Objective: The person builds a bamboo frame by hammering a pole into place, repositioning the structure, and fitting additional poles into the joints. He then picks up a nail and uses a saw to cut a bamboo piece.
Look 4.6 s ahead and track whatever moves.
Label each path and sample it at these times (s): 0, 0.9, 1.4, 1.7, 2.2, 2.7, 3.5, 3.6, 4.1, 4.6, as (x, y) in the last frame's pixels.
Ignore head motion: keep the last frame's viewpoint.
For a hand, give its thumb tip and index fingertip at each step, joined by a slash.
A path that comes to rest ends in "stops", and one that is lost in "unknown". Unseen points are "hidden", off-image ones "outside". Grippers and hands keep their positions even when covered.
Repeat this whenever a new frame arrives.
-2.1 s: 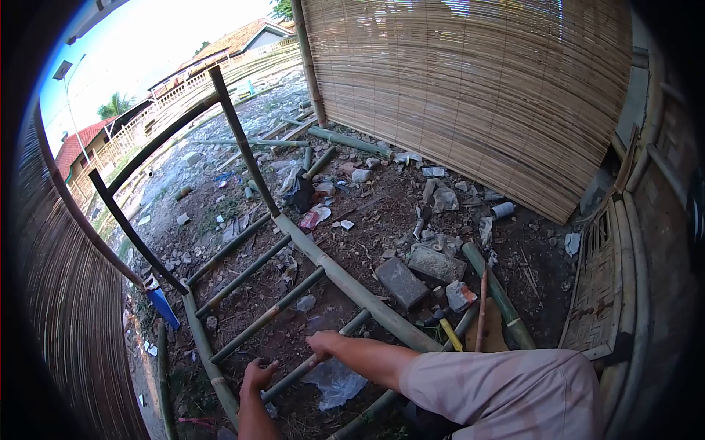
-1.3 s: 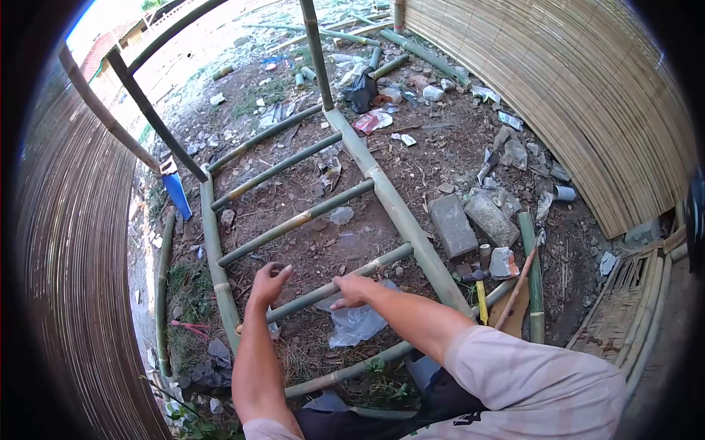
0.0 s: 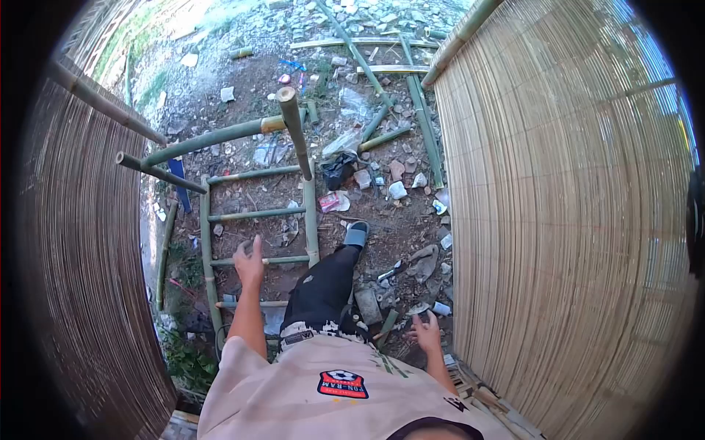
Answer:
green bamboo frame: (258, 214) (258, 214) (186, 168) (189, 179) (182, 195) (208, 201) (208, 206) (206, 208) (210, 209) (213, 205)
left hand: (257, 241)/(247, 245) (286, 91)/(250, 109) (272, 99)/(264, 113) (267, 117)/(273, 123) (278, 136)/(286, 134) (277, 146)/(286, 141) (281, 153)/(289, 149) stops
right hand: (416, 318)/(430, 311) outside (178, 53)/(169, 52) (107, 139)/(105, 141) (120, 189)/(126, 177) stops

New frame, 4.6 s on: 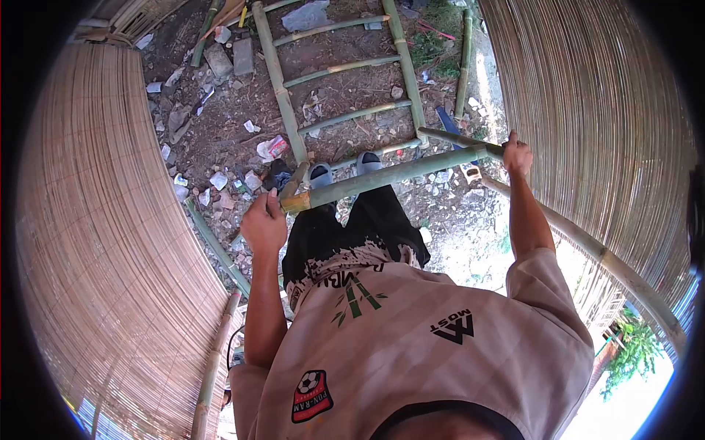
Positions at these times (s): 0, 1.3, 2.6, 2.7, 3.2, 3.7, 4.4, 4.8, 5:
green bamboo frame: (354, 115) (330, 138) (300, 173) (298, 172) (315, 149) (315, 149) (331, 139) (332, 136) (348, 134)
left hand: (273, 192)/(272, 204) (281, 196)/(277, 204) (280, 195)/(279, 200) (280, 195)/(279, 199) (280, 194)/(279, 199) (282, 195)/(280, 200) outside outside (246, 280)/(229, 255)
right hand: (514, 131)/(511, 144) (514, 122)/(524, 136) (457, 132)/(475, 122) (421, 144)/(435, 133) (383, 151)/(393, 154) stops

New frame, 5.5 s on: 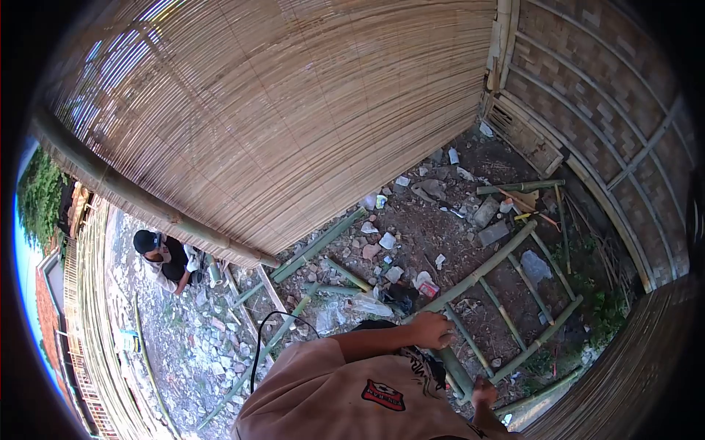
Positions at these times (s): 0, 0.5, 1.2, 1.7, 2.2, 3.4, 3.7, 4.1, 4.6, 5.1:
green bamboo frame: (470, 341) (477, 337) (491, 326) (511, 336) (517, 342) (518, 351) stops
left hand: (449, 339)/(448, 329) (451, 335)/(447, 329) (455, 327)/(445, 326) (456, 325)/(445, 326) stops
right hand: (479, 376)/(479, 384) (477, 376)/(478, 383) (477, 377)/(475, 385) (477, 378)/(475, 385) (481, 377)/(479, 384) outside stops

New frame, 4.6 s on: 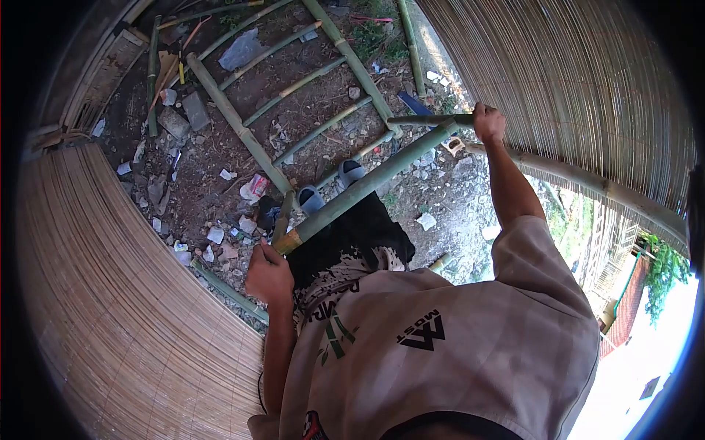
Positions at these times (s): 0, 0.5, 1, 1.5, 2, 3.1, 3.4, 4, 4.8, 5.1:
green bamboo frame: (322, 128) (321, 129) (319, 130) (313, 135) (312, 135) (316, 132) (310, 136) (311, 137) (308, 139) (299, 150)

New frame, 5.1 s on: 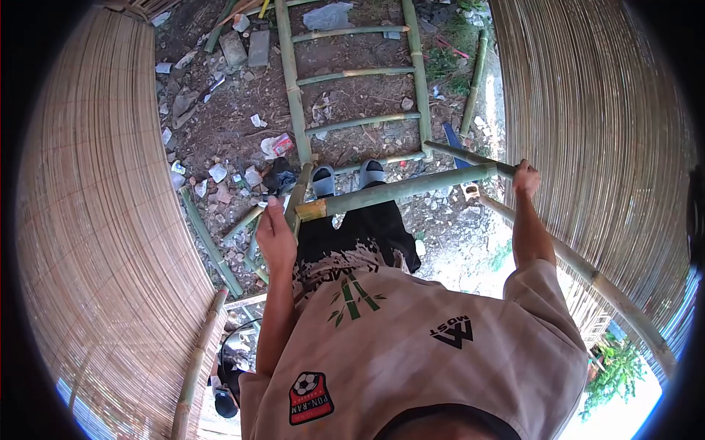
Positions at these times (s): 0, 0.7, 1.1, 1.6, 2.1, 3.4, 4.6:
green bamboo frame: (362, 122) (366, 119) (368, 118) (373, 119) (377, 120) (369, 121) (352, 118)
left hand: (266, 203)/(277, 202) (265, 195)/(279, 205) (265, 194)/(279, 204) (264, 193)/(278, 202) (263, 190)/(276, 198) (274, 184)/(282, 194) (279, 185)/(287, 196)

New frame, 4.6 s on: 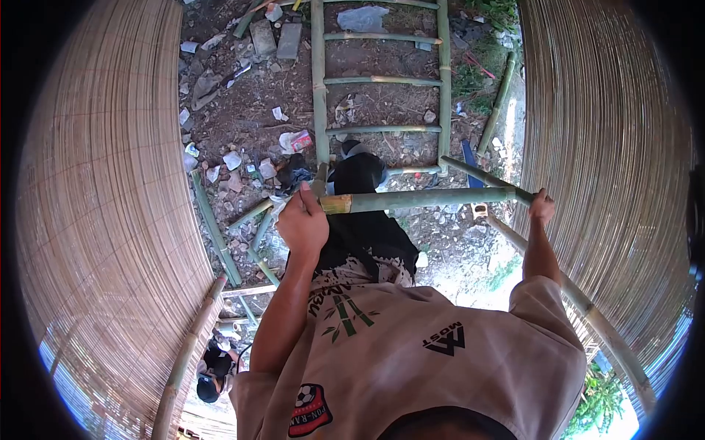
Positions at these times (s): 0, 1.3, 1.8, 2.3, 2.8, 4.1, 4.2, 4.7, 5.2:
green bamboo frame: (382, 129) (397, 126) (412, 127) (417, 130) (413, 131) (411, 133) (411, 133) (408, 134) (404, 133)

